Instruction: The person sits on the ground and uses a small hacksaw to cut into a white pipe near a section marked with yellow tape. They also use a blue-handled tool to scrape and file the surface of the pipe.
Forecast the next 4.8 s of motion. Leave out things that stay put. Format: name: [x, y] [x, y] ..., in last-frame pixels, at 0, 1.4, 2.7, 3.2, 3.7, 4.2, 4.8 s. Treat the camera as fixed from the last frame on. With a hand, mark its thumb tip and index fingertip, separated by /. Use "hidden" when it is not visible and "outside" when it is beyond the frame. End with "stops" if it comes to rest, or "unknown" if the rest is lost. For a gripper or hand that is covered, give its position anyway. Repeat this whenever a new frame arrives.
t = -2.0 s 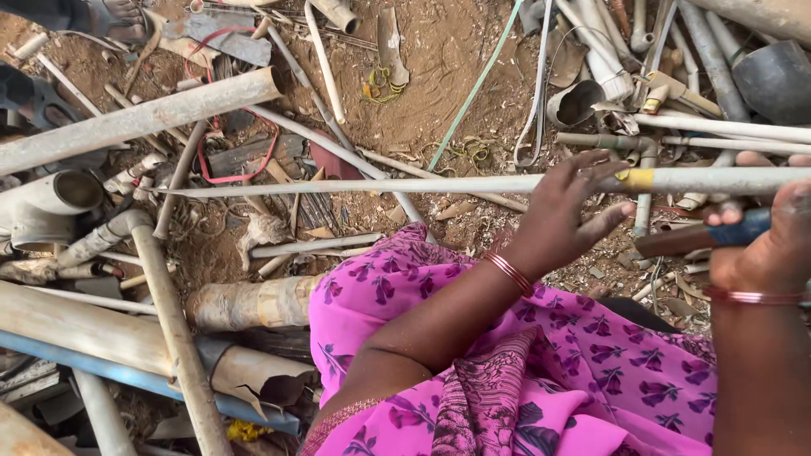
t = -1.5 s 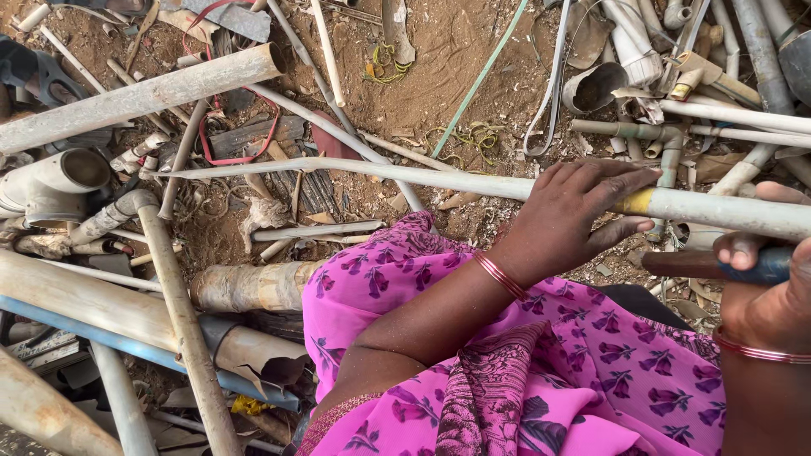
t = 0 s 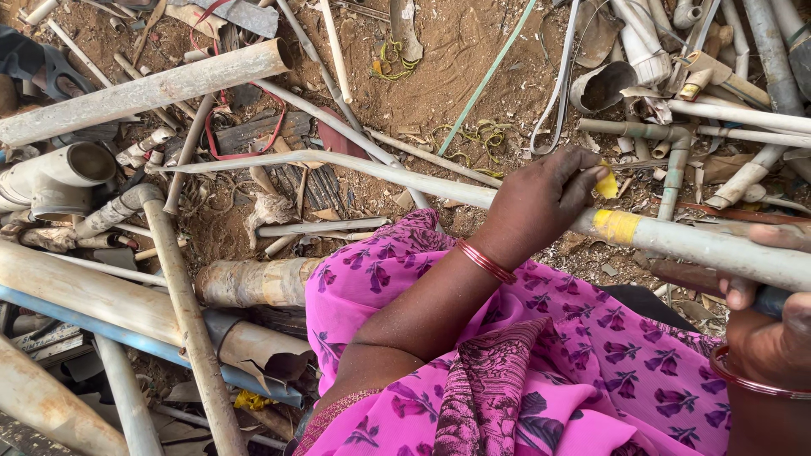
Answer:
long bent white pipe with yellow tape: [608, 224] [642, 205] [632, 213] [619, 232] [604, 234] [619, 212] [621, 176]
red saw blade tool with blue-wrapped handle: [767, 296] [761, 290] [791, 263] [759, 262] [732, 259] [750, 246] [731, 233]
left hand: [601, 180]/[595, 170] [658, 235]/[663, 186] [605, 215]/[619, 179] [618, 226]/[629, 211] [600, 203]/[596, 198] [594, 213]/[602, 163] [565, 181]/[545, 152]
right hand: [799, 314]/[752, 259] [809, 272]/[770, 241] [794, 257]/[787, 232] [788, 262]/[776, 236] [762, 257]/[753, 232] [761, 236]/[748, 210] [770, 189]/[744, 191]

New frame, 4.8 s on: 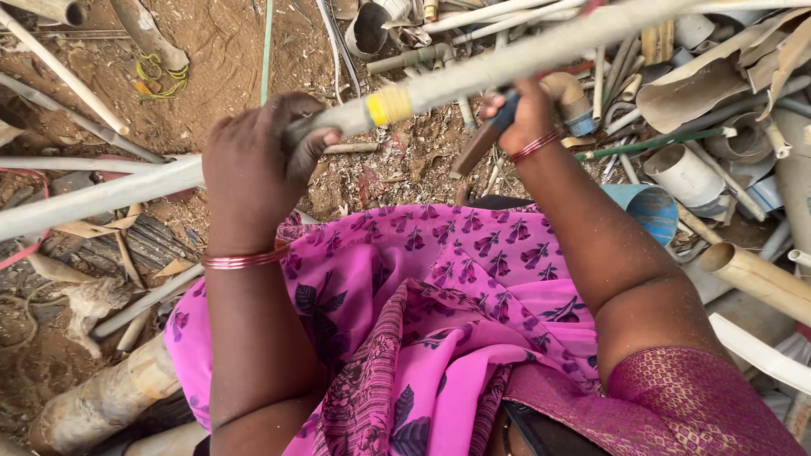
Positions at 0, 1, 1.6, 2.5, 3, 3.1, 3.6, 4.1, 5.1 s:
long bent white pipe with yellow tape: [388, 106] [400, 95] [381, 82] [391, 111] [406, 125] [409, 128] [413, 135] [388, 162] [384, 146]
red saw blade tool with blue-wrapped handle: [509, 104] [454, 120] [448, 163] [531, 119] [527, 106] [523, 112] [517, 126] [502, 137] [480, 107]
strip of yellow tape: hidden hidden hidden hidden hidden hidden [396, 149] [374, 137] [399, 125]
left hand: [342, 136]/[309, 115] [377, 130]/[343, 101] [355, 118]/[318, 91] [364, 140]/[337, 116] [390, 154]/[376, 111] [401, 156]/[401, 115] [394, 137]/[389, 135] [354, 118]/[351, 122] [400, 160]/[390, 124]
right hand: [515, 54]/[502, 63] [427, 131]/[423, 128] [434, 167]/[416, 179] [487, 132]/[498, 106] [491, 124]/[511, 82] [488, 131]/[505, 91] [483, 140]/[496, 105] [475, 160]/[486, 128] [475, 146]/[484, 106]

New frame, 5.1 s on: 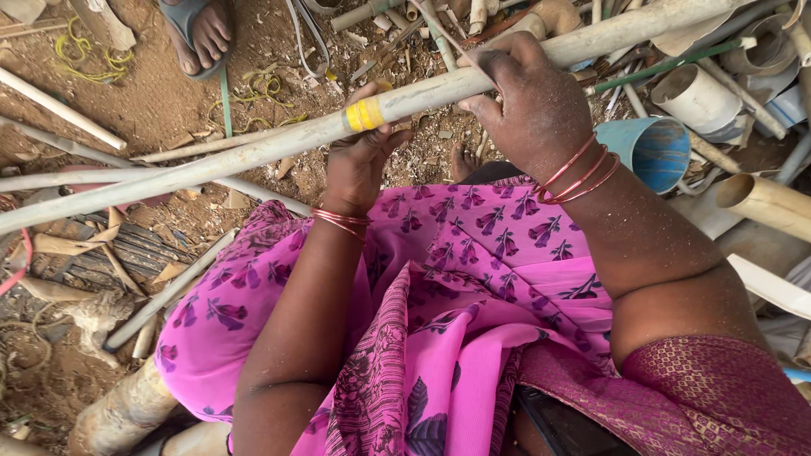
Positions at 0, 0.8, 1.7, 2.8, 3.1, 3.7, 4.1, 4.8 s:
long bent white pipe with yellow tape: [365, 115] [374, 102] [361, 125] [357, 126] [357, 127] [363, 109] [360, 112] [359, 132]
red saw blade tool with blue-wrapped handle: [466, 57] [466, 63] [460, 82] [449, 85] [450, 86] [451, 62] [452, 65] [463, 100]
strip of yellow tape: [380, 89] [368, 98] [358, 81] [370, 88] [346, 100] [387, 166] hidden hidden
left hand: [386, 128]/[371, 89] [359, 127]/[357, 108] [397, 194]/[385, 158] [379, 127]/[358, 92] [356, 130]/[349, 113] [385, 180]/[391, 147] [360, 145]/[330, 96] [344, 128]/[349, 107]
right hand: [465, 103]/[470, 56] [467, 97]/[476, 55] [461, 119]/[467, 75] [457, 120]/[464, 77] [460, 118]/[464, 77] [459, 99]/[461, 60] [457, 101]/[465, 62] [461, 128]/[466, 82]

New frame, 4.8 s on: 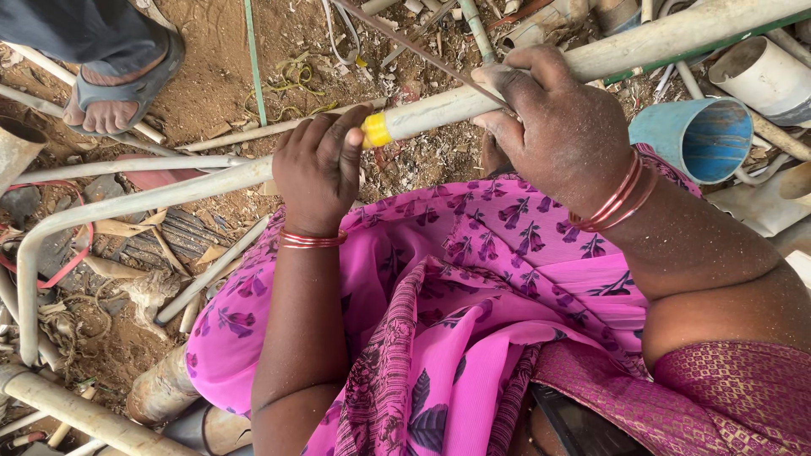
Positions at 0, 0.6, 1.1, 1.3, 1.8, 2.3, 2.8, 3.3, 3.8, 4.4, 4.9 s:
long bent white pipe with yellow tape: [376, 129] [390, 113] [394, 120] [410, 112] [367, 133] [357, 84] [365, 78] [356, 80] [391, 66] stops
red saw blade tool with blue-wrapped handle: [482, 91] [507, 48] [559, 31] [591, 26] [463, 46] [499, 40] [439, 59] [438, 68] [410, 43] [420, 54] [417, 56]
left hand: [361, 126]/[367, 104] [366, 153]/[332, 125] [361, 176]/[323, 127] [359, 183]/[315, 137] [349, 183]/[326, 160] [344, 123]/[315, 115] [368, 123]/[326, 101] [353, 117]/[327, 100] [388, 108]/[354, 90] [387, 103]/[349, 84] [384, 100]/[348, 80]
right hand: [480, 121]/[484, 72] [493, 91]/[510, 46] [492, 82]/[521, 42] [518, 63]/[533, 29] [447, 75]/[444, 32] [478, 60]/[452, 56] [454, 91]/[430, 88] [454, 100]/[431, 94] [425, 78]/[425, 72] [423, 86]/[419, 90] [417, 87]/[420, 79]

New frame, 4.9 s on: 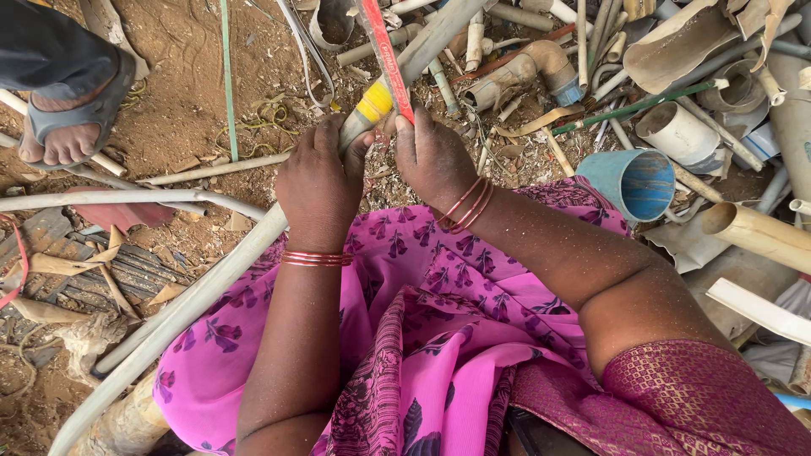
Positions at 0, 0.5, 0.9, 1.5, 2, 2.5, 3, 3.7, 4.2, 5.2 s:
long bent white pipe with yellow tape: [375, 103] [369, 96] [350, 101] [365, 112] [333, 113] [387, 135] [388, 145] [379, 143] [360, 114] [387, 125]
red saw blade tool with blue-wrapped handle: [400, 96] [387, 97] [373, 117] [371, 106] [488, 73] [486, 78] [487, 87] [471, 87] [476, 56] [406, 103]
left hand: [370, 135]/[335, 115] [369, 132]/[334, 110] [353, 133]/[322, 113] [360, 144]/[332, 120] [333, 144]/[303, 125] [392, 160]/[360, 126] [375, 151]/[368, 145] [370, 165]/[359, 140] [349, 161]/[327, 146] [364, 158]/[349, 166]
right hand: [400, 124]/[402, 117] [387, 123]/[391, 108] [380, 146]/[387, 129] [376, 133]/[386, 128] [466, 62]/[451, 51] [458, 71]/[446, 48] [452, 92]/[442, 67] [436, 85]/[435, 64] [481, 44]/[456, 31] [419, 135]/[423, 113]

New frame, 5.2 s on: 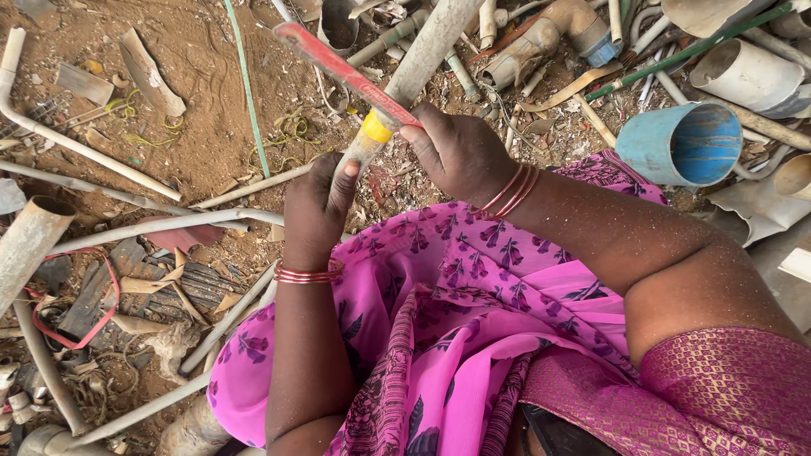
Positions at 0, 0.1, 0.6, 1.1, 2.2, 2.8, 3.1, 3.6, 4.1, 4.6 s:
long bent white pipe with yellow tape: [376, 128] [378, 127] [367, 128] [360, 123] [343, 132] [356, 136] [359, 137] [360, 137] [367, 134] [359, 122]
red saw blade tool with blue-wrapped handle: [387, 105] [385, 107] [381, 111] [358, 127] [364, 145] [367, 140] [370, 137] [372, 143] [371, 136] [363, 143]
left hand: [355, 165]/[349, 173] [355, 162]/[352, 174] [341, 160]/[346, 183] [331, 153]/[334, 153] [349, 170]/[327, 160] [353, 170]/[333, 160] [355, 170]/[338, 165] [359, 170]/[337, 162] [366, 170]/[338, 155] [359, 165]/[325, 150]
right hand: [405, 134]/[407, 111] [406, 139]/[403, 100] [402, 141]/[407, 124] [386, 146]/[391, 134] [385, 171]/[393, 151] [393, 167]/[396, 134] [393, 162]/[401, 144] [394, 166]/[394, 137] [392, 160]/[398, 142] [386, 173]/[396, 150]

